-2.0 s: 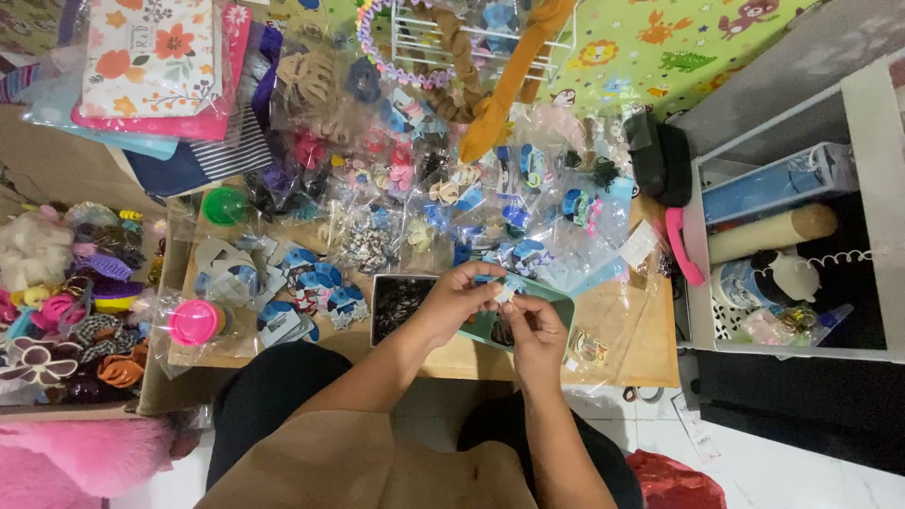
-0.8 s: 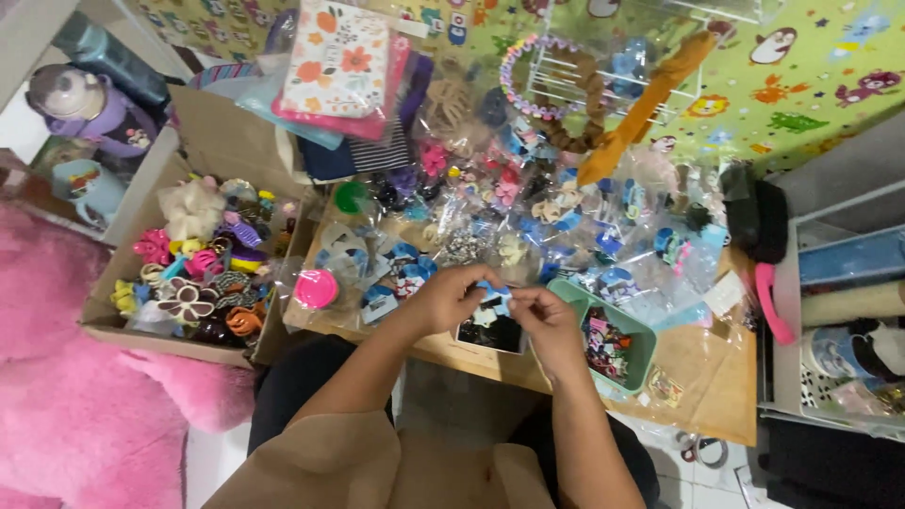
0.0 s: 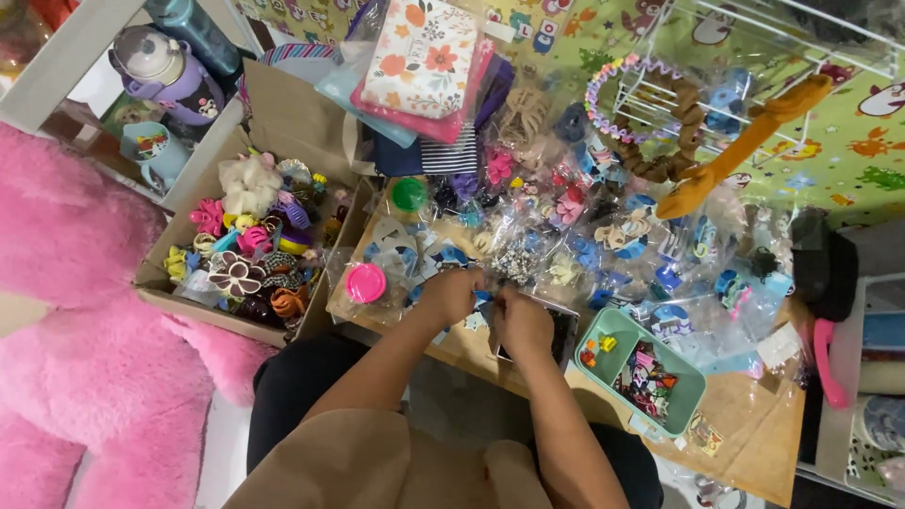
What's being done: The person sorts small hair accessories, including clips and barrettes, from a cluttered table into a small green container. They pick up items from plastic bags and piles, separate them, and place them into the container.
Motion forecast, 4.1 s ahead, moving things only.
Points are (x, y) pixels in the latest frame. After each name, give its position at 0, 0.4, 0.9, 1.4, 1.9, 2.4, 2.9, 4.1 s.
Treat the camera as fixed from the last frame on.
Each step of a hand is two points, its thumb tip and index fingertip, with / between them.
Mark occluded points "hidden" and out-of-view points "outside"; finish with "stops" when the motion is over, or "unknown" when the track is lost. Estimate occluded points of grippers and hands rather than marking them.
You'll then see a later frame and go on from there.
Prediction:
blue and white display card: hidden hidden hidden hidden hidden (488, 296) (589, 348) (660, 360)
left hand: (474, 293)/(481, 286) (453, 277)/(460, 265) (414, 288)/(424, 269) (418, 285)/(422, 269) (421, 282)/(425, 269) (471, 299)/(493, 276) (586, 348)/(605, 338) (651, 368)/(657, 370)
right hand: (501, 313)/(500, 304) (495, 306)/(498, 299) (422, 320)/(434, 300) (426, 320)/(439, 292) (430, 310)/(437, 302) (503, 299)/(507, 298) (635, 346)/(638, 344) (699, 410)/(698, 411)

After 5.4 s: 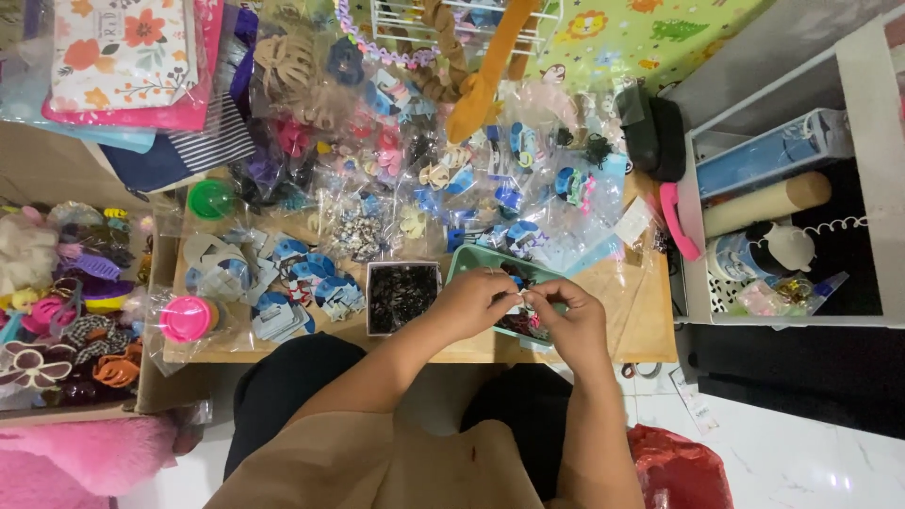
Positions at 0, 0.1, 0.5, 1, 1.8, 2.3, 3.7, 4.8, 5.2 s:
blue and white display card: (515, 293) (515, 294) (511, 305) (510, 296) (509, 307) (514, 313) (506, 282) (513, 270) (512, 268)
white star hair clip: (525, 297) (523, 297) (525, 306) (528, 288) (527, 299) (530, 300) (518, 281) (527, 272) (524, 274)
left hand: (517, 293)/(515, 299) (518, 291)/(515, 301) (521, 305)/(523, 309) (519, 284)/(522, 290) (519, 296)/(523, 303) (526, 305)/(527, 313) (515, 268)/(514, 274) (507, 273)/(517, 259) (509, 276)/(518, 262)
right hand: (525, 296)/(528, 294) (526, 297)/(528, 296) (531, 305)/(531, 304) (522, 301)/(529, 294) (530, 307)/(535, 304) (534, 308)/(536, 305) (529, 287)/(528, 271) (538, 281)/(541, 274) (532, 278)/(536, 272)

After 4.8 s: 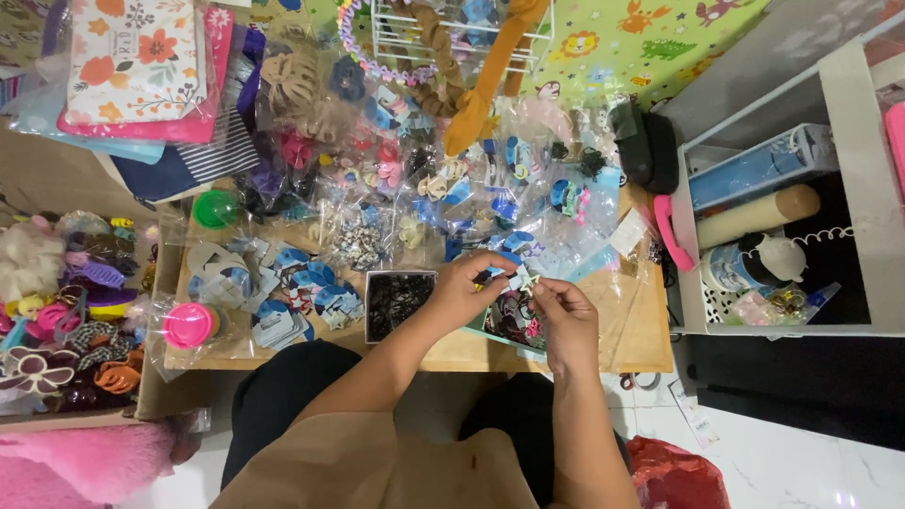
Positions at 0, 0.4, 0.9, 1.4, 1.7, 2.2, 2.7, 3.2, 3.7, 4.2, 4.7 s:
blue and white display card: (511, 276) (510, 273) (499, 276) (495, 282) (496, 288) (506, 286) (496, 271) (500, 276) stops
white star hair clip: (525, 279) (522, 280) (517, 280) (512, 286) (513, 289) (519, 283) (510, 264) (514, 270) stops
right hand: (536, 287)/(539, 280) (530, 285)/(533, 279) (522, 283)/(526, 279) (513, 286)/(518, 282) (518, 292)/(521, 286) (530, 287)/(532, 280) (562, 301)/(566, 298) (539, 327)/(541, 322) (527, 322)/(539, 312) (531, 321)/(540, 314) (545, 305)/(548, 307)

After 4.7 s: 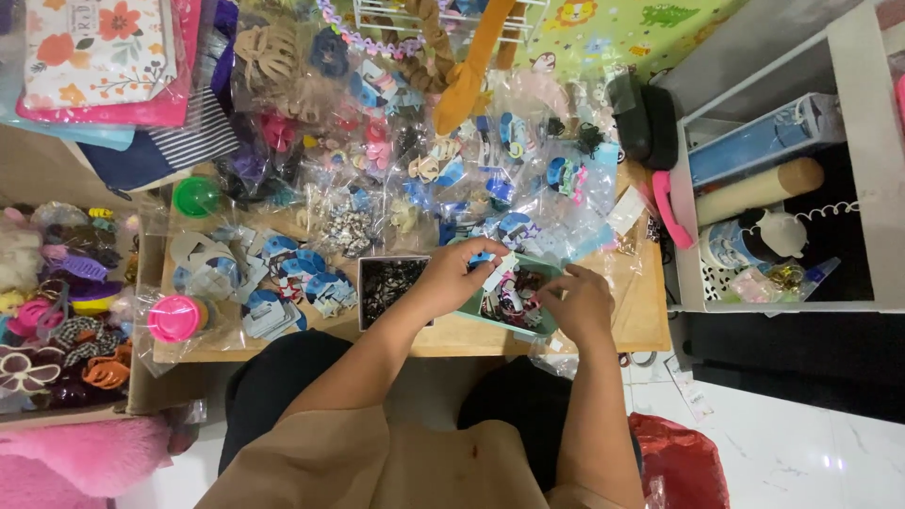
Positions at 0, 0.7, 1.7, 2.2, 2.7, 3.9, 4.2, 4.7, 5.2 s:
blue and white display card: (495, 267) (501, 290) (497, 278) (497, 276) (496, 275) (512, 291) (509, 287) (511, 286) (504, 289)
white star hair clip: (509, 262) (515, 283) (510, 271) (510, 270) (509, 269) hidden hidden hidden hidden
left hand: (491, 267)/(512, 253) (500, 285)/(515, 282) (492, 277)/(511, 275) (494, 275)/(511, 273) (493, 273)/(511, 271) (514, 293)/(514, 284) (513, 287)/(515, 288) (512, 285)/(510, 281) (509, 286)/(506, 280)
right hand: (541, 292)/(543, 293) (559, 284)/(557, 286) (540, 296)/(543, 293) (529, 311)/(538, 301) (521, 303)/(535, 291) (532, 299)/(537, 295) (522, 286)/(523, 284) (522, 289)/(524, 282) (518, 294)/(521, 286)

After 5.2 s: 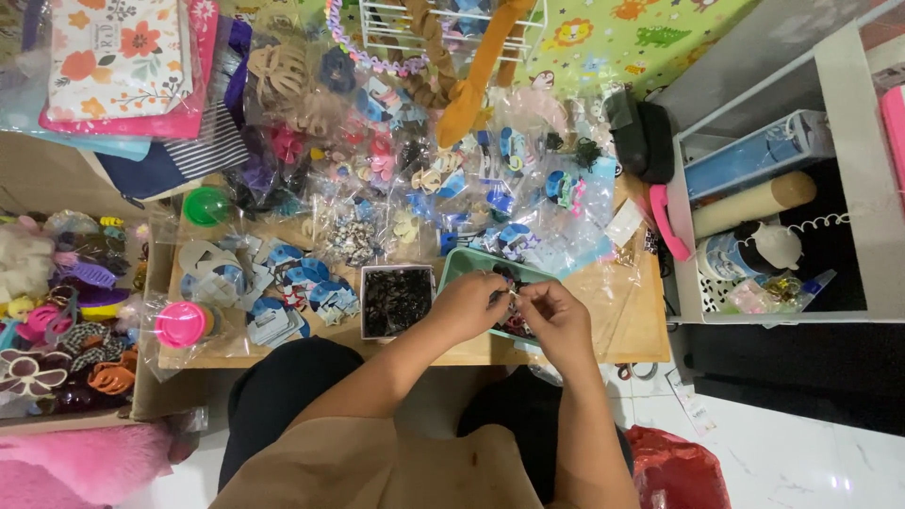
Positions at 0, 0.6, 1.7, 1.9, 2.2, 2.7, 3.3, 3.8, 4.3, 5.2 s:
blue and white display card: (505, 296) (497, 270) (508, 275) (508, 275) (505, 276) (498, 274) (505, 280) (476, 284) (407, 295) hidden
white star hair clip: hidden (512, 257) (523, 258) (524, 259) (523, 261) (522, 264) (521, 268) (495, 272) (396, 320) hidden
white star hair clip: (515, 293) (529, 292) (521, 282) (520, 283) (520, 278) (511, 280) (511, 291) (484, 296) (418, 305) hidden
left hand: (510, 293)/(507, 287) (481, 276)/(508, 259) (496, 279)/(517, 262) (497, 280)/(518, 264) (512, 288)/(515, 269) (505, 278)/(501, 270) (509, 285)/(496, 275) (473, 290)/(474, 273) (387, 299)/(403, 267) (287, 288)/(304, 279)
right hand: (519, 300)/(521, 293) (539, 291)/(540, 289) (530, 284)/(531, 283) (531, 282)/(533, 283) (529, 281)/(533, 283) (519, 286)/(518, 285) (521, 295)/(518, 292) (519, 280)/(514, 271) (434, 296)/(433, 284) (341, 306)/(341, 296)

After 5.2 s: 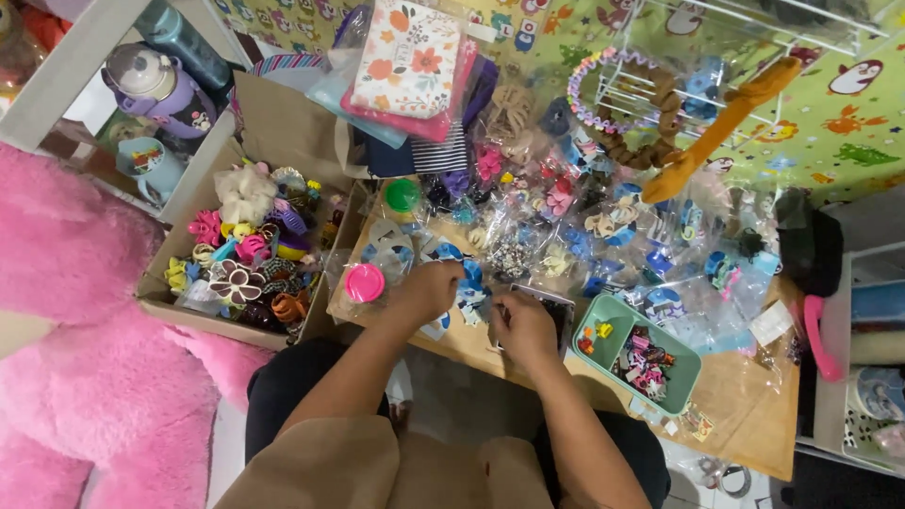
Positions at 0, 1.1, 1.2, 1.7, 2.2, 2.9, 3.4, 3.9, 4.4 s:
blue and white display card: hidden hidden hidden hidden hidden (486, 286) (543, 302) (595, 321) (633, 331)
left hand: (455, 282)/(467, 279) (422, 276)/(432, 258) (417, 273)/(427, 255) (414, 268)/(423, 249) (419, 270)/(425, 252) (479, 280)/(495, 259) (537, 317)/(552, 302) (583, 326)/(600, 316) (618, 334)/(635, 326)
right hand: (493, 312)/(493, 303) (476, 312)/(475, 302) (458, 317)/(461, 307) (414, 314)/(431, 283) (431, 302)/(435, 283) (498, 296)/(501, 294) (555, 313)/(553, 308) (718, 355)/(720, 348) (708, 370)/(710, 366)

